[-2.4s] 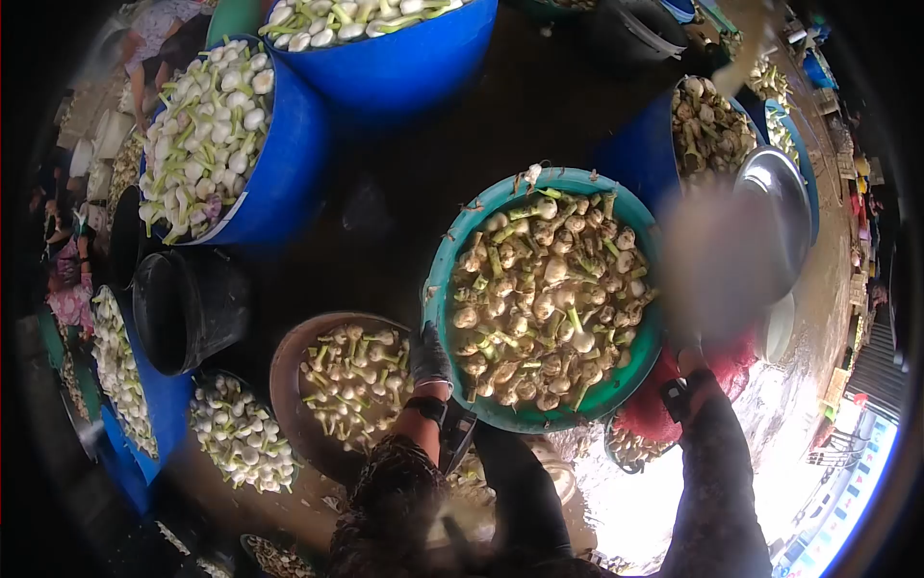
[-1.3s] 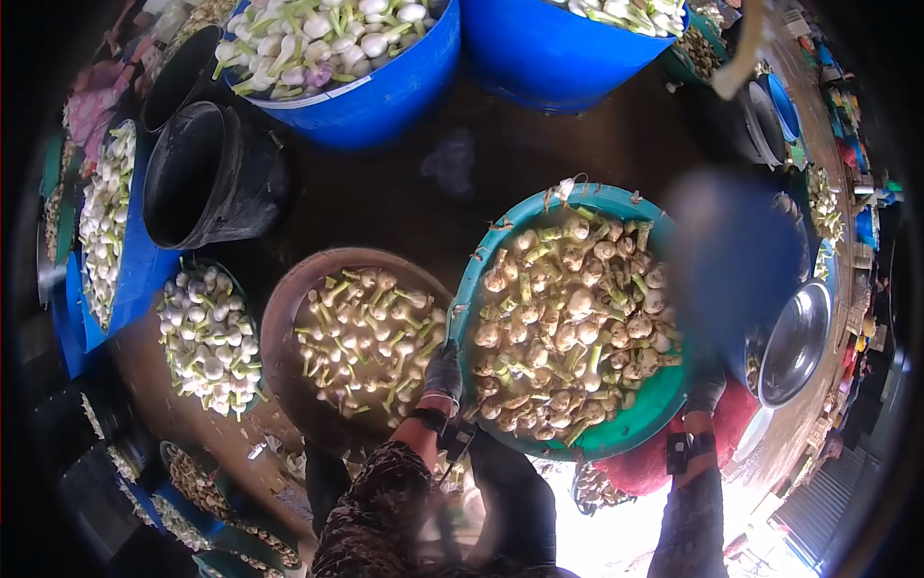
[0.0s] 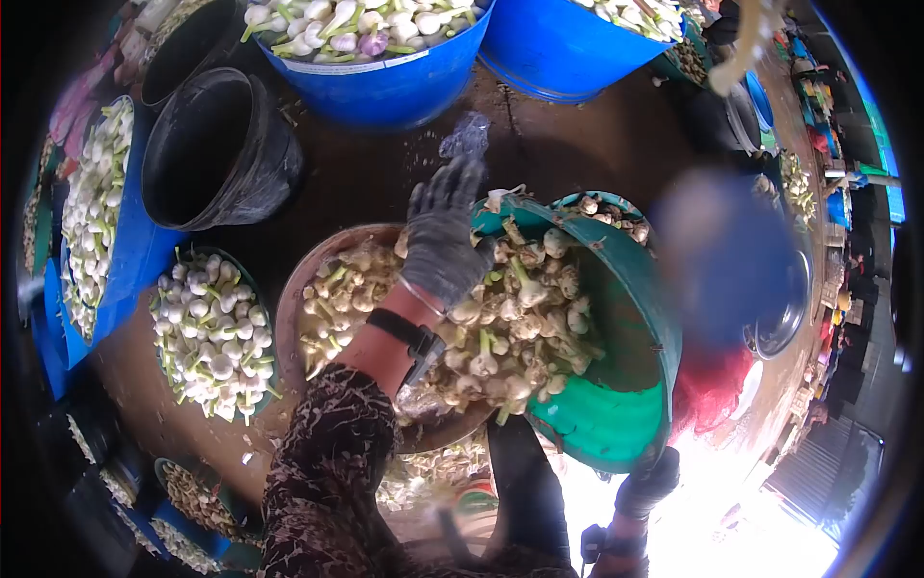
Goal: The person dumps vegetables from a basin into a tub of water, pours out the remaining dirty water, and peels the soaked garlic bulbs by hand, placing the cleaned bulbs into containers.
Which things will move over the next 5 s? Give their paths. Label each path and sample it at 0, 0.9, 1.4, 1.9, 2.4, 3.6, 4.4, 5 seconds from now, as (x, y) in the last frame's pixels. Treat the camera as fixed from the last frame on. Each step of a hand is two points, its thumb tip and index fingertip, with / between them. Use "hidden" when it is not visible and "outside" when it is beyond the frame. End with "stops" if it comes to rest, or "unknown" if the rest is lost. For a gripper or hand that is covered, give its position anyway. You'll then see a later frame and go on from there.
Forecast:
green plastic basin: (585, 335) (509, 352) (522, 322) (467, 337) (409, 332) (415, 374) (423, 384) (404, 365)
heap of muddy garlic bulbs: (508, 321) (387, 382) (387, 382) (387, 382) (387, 382) (387, 382) hidden hidden
left hand: (487, 219)/(467, 157) (375, 334)/(374, 301) (291, 330)/(278, 298) (346, 290)/(318, 252) (343, 403)/(331, 409) (298, 420)/(304, 420) (302, 399)/(305, 411) (283, 406)/(290, 407)
right hand: (653, 438)/(649, 457) (600, 513)/(620, 517) (633, 521)/(666, 533) (583, 435)/(602, 427) (455, 413)/(475, 404) (467, 284)/(476, 261) (449, 257)/(455, 253) (503, 313)/(506, 305)

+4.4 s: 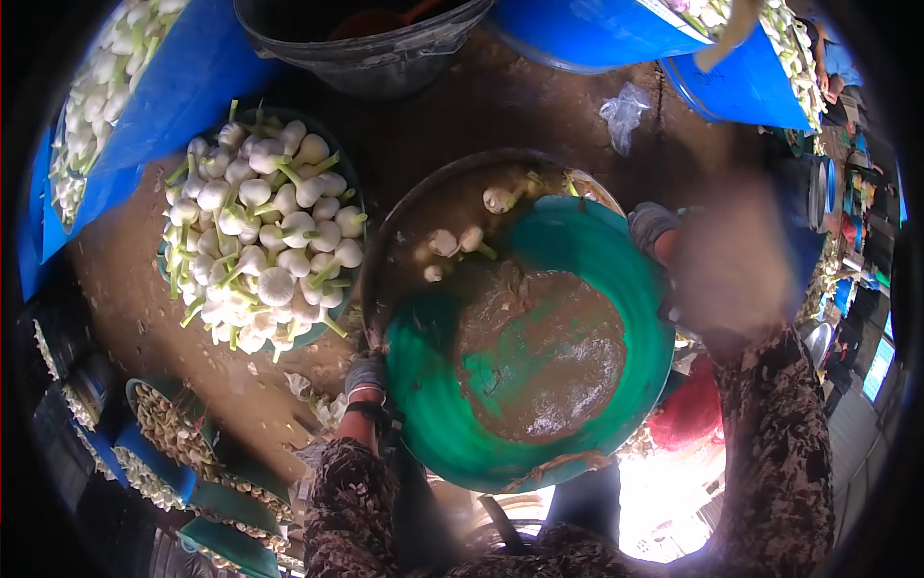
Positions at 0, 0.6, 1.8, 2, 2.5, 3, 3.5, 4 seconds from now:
green plastic basin: (530, 347) (530, 324) (510, 283) stops
handful of garlic bulbs: hidden (532, 272) (512, 237) (521, 240) hidden hidden hidden hidden
handful of garlic bulbs: hidden hidden hidden hidden (552, 224) (494, 338) (534, 353) hidden
left hand: (377, 342)/(369, 355) (388, 362)/(386, 359) (510, 247)/(493, 225) (547, 281)/(540, 266) (555, 272)/(548, 226) (490, 348)/(476, 327) (538, 347)/(536, 340) (591, 340)/(582, 317)
right hand: (637, 231)/(636, 227) (678, 306)/(672, 297) (522, 262)/(523, 252) (549, 281)/(539, 270) (663, 314)/(672, 295) (543, 310)/(545, 296) (533, 351)/(528, 337) (685, 347)/(689, 334)

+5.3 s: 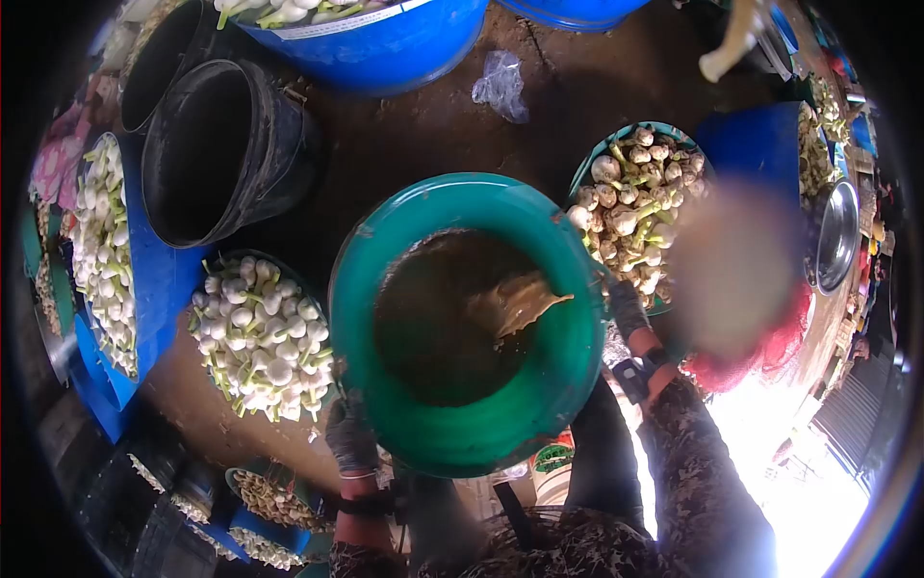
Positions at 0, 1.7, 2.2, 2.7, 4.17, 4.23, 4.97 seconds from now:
green plastic basin: (466, 324) (558, 201) (583, 229) (673, 227) (468, 329) (463, 331) (488, 313)
left hand: (352, 387)/(358, 389) (391, 246)/(388, 220) (405, 245)/(390, 230) (511, 302)/(498, 274) (379, 418)/(387, 408) (374, 420)/(383, 412) (430, 409)/(432, 411)
right hand: (610, 291)/(603, 274) (710, 217)/(711, 215) (740, 141)/(742, 137) outside (433, 274)/(442, 244) (417, 270)/(427, 244) (495, 261)/(506, 240)

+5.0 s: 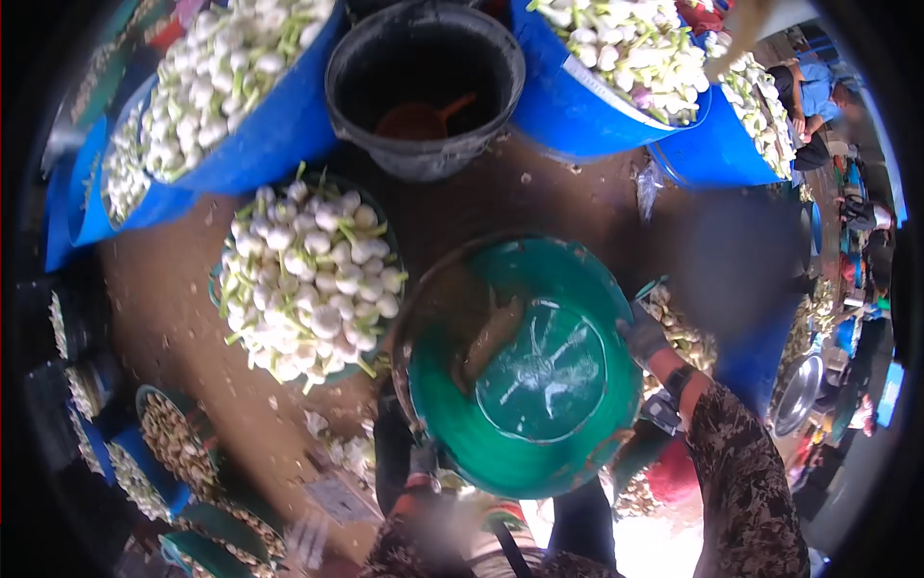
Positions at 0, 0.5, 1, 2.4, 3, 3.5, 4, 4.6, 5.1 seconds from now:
green plastic basin: (525, 367) (558, 350) (576, 283) (698, 254) (685, 68) (739, 162) (675, 299) (687, 326) (687, 326)
left hand: (431, 432)/(426, 436) (461, 414)/(451, 399) (506, 357)/(472, 320) (616, 278)/(609, 268) (767, 157)/(734, 77) unknown
right hand: (617, 318)/(623, 308) (687, 378)/(686, 384) (693, 358)/(688, 354) (824, 315)/(828, 302) (783, 238)/(780, 228) (756, 242)/(753, 232) (725, 399)/(729, 400) outside outside

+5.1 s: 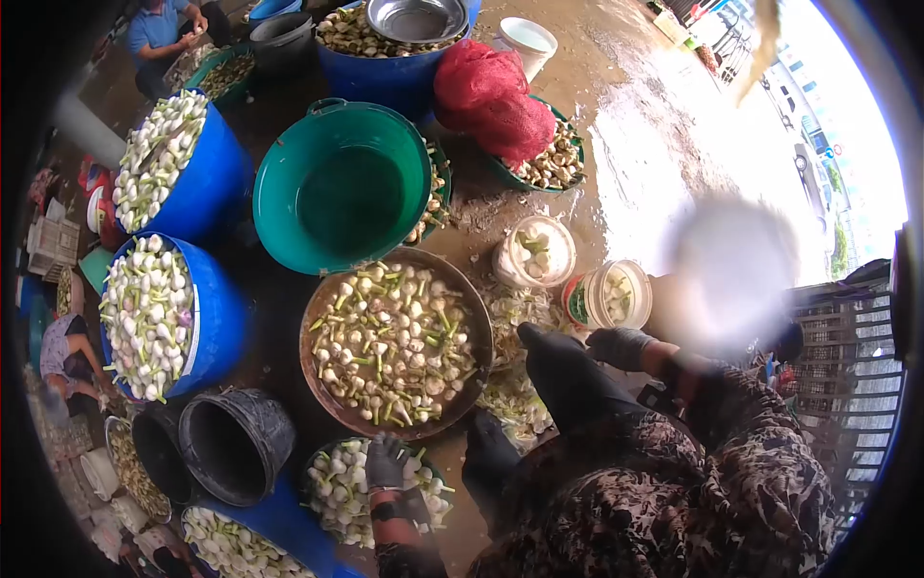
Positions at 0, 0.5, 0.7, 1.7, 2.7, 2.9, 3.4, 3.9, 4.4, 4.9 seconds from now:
garlic bulb with green stalk: hidden hidden hidden (450, 291) (438, 309) (466, 321) (505, 354) (556, 378) (552, 378) (531, 363)
left hand: (370, 437)/(383, 427) (333, 299)/(347, 305) (332, 249)/(337, 269) (435, 280)/(431, 276) (418, 301)/(430, 295) (442, 314)/(451, 309) (498, 353)/(489, 338) (554, 381)/(545, 363) (557, 379)/(539, 361) (540, 373)/(531, 348)
right hand: (590, 351)/(587, 343) (598, 349)/(596, 346) (567, 308)/(561, 304) (512, 402)/(507, 400) (473, 321)/(467, 303) (472, 337)/(468, 307) (526, 354)/(527, 348) (554, 311)/(552, 308) (562, 370)/(561, 364) (542, 361)/(540, 354)

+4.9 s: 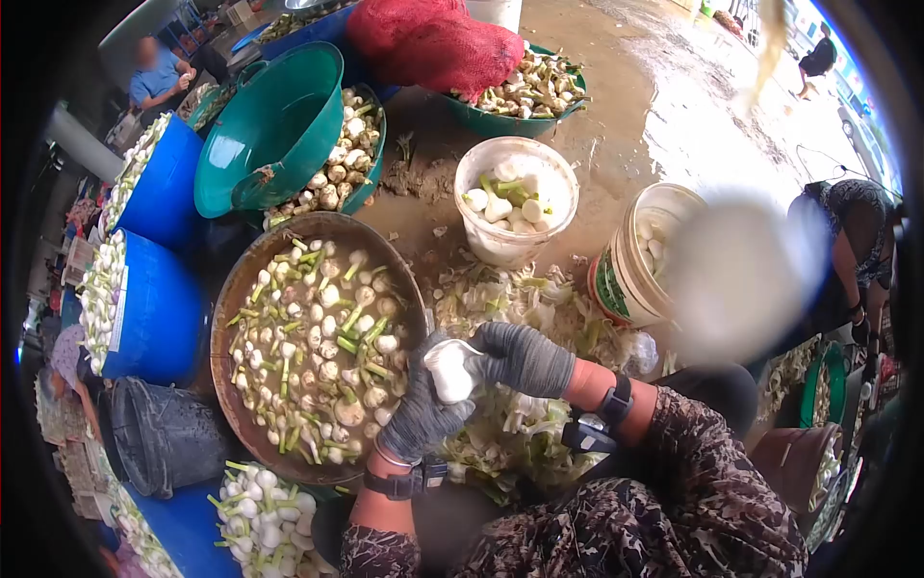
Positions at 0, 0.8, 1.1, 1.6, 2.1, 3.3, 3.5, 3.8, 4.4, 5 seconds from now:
garlic bulb with green stalk: (450, 371) (436, 360) (470, 264) hidden hidden hidden hidden hidden hidden hidden
garlic bulb with green stalk: hidden hidden hidden hidden (350, 322) (369, 362) (379, 359) (379, 367) (391, 365) (400, 366)
left hand: (468, 395)/(446, 337) (458, 368)/(414, 318) (448, 378)/(425, 342) (410, 358)/(398, 337) (348, 360)/(378, 357) (352, 378)/(363, 350) (361, 371)/(381, 343) (398, 376)/(387, 340) (402, 374)/(376, 349) (407, 378)/(402, 347)
right hand: (469, 365)/(473, 353) (468, 354)/(476, 380) (478, 290)/(479, 304) (372, 340)/(362, 323) (368, 278)/(373, 281) (466, 291)/(468, 282) (402, 347)/(393, 329) (408, 368)/(406, 349) (422, 343)/(426, 332) (427, 372)/(421, 350)

